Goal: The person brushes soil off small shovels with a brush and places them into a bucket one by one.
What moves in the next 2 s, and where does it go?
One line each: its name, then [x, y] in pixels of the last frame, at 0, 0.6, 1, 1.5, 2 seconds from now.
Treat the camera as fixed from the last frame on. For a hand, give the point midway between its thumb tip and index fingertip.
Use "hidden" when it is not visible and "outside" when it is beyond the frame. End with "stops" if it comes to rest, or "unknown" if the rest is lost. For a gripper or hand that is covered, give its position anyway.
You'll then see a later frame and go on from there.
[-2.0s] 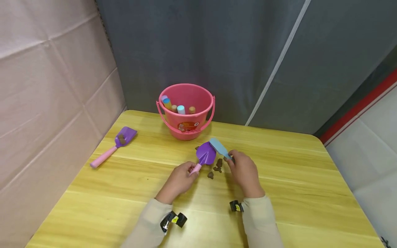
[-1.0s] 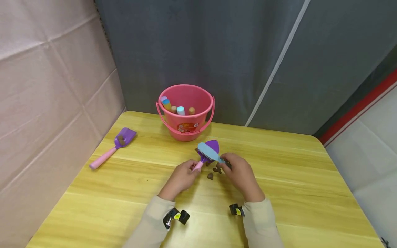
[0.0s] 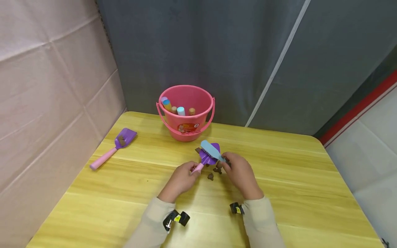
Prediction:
light blue brush: [213, 152] [217, 153] [213, 154] [218, 151] [222, 154]

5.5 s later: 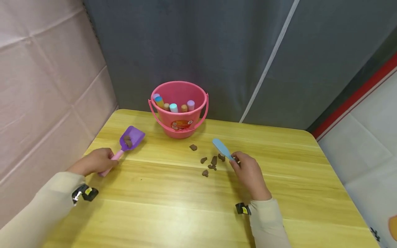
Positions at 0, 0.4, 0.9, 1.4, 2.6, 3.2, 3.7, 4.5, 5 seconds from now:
light blue brush: hidden [213, 151] [203, 161] [216, 151] [205, 161] [204, 161] [217, 151] [206, 159] [216, 151]
square purple shovel with pink handle: hidden [173, 166] [196, 167] [194, 169] stops

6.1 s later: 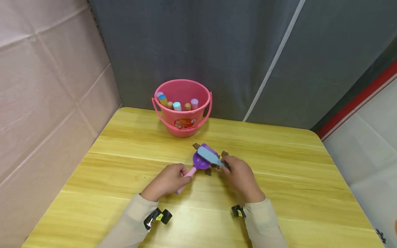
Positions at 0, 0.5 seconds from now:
light blue brush: [212, 157] [236, 144]
square purple shovel with pink handle: [195, 167] [190, 128]
left hand: [189, 181] [183, 148]
right hand: [221, 166] [241, 154]

